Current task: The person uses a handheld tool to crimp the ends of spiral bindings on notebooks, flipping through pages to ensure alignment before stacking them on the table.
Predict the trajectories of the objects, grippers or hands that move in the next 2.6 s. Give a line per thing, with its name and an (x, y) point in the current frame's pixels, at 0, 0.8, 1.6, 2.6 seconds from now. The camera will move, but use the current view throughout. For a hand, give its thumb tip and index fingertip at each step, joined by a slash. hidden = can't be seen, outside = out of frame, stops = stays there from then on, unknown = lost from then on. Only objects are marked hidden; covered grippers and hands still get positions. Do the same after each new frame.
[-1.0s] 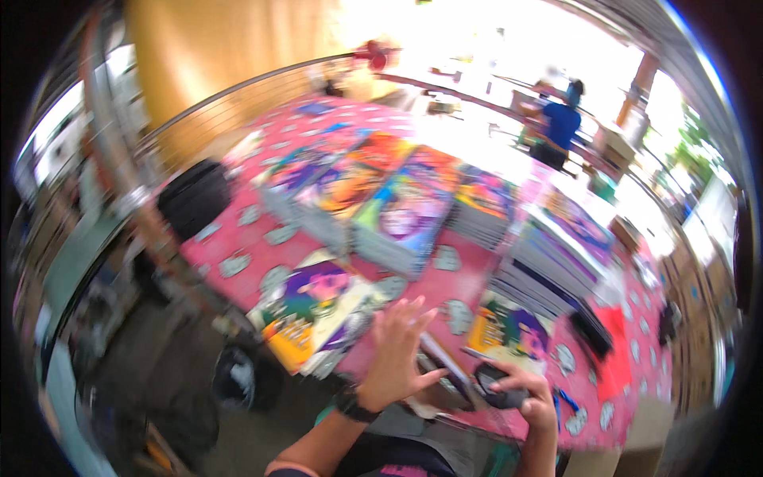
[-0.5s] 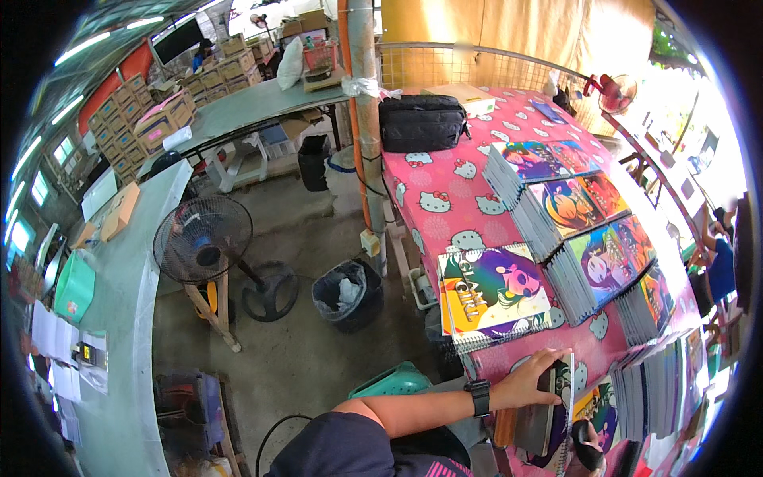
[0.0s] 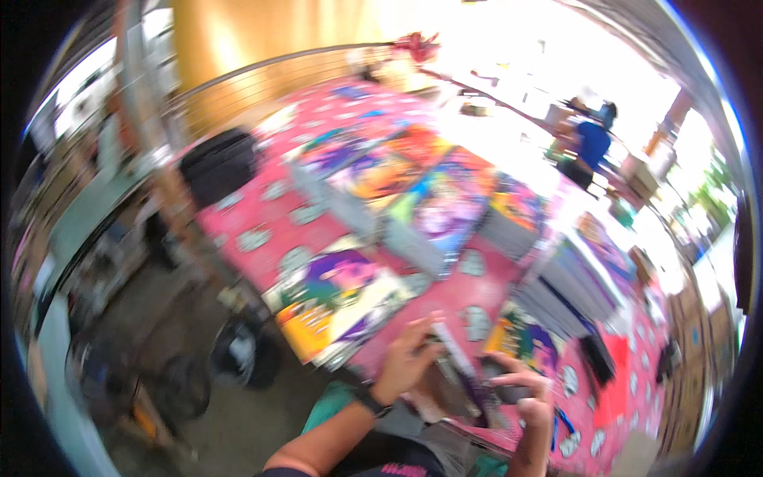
black handheld crimping tool: (504, 382) (481, 354) (547, 350) (547, 350)
spiral notebook with purple illustrated cover: (460, 372) (444, 383) (486, 397) (481, 394)
left hand: (441, 348)/(438, 318) (417, 335)/(419, 315) (483, 393)/(489, 383) (493, 419)/(502, 413)
right hand: (504, 396)/(494, 371) (461, 379)/(463, 355) (469, 422)/(501, 384) (457, 439)/(522, 374)

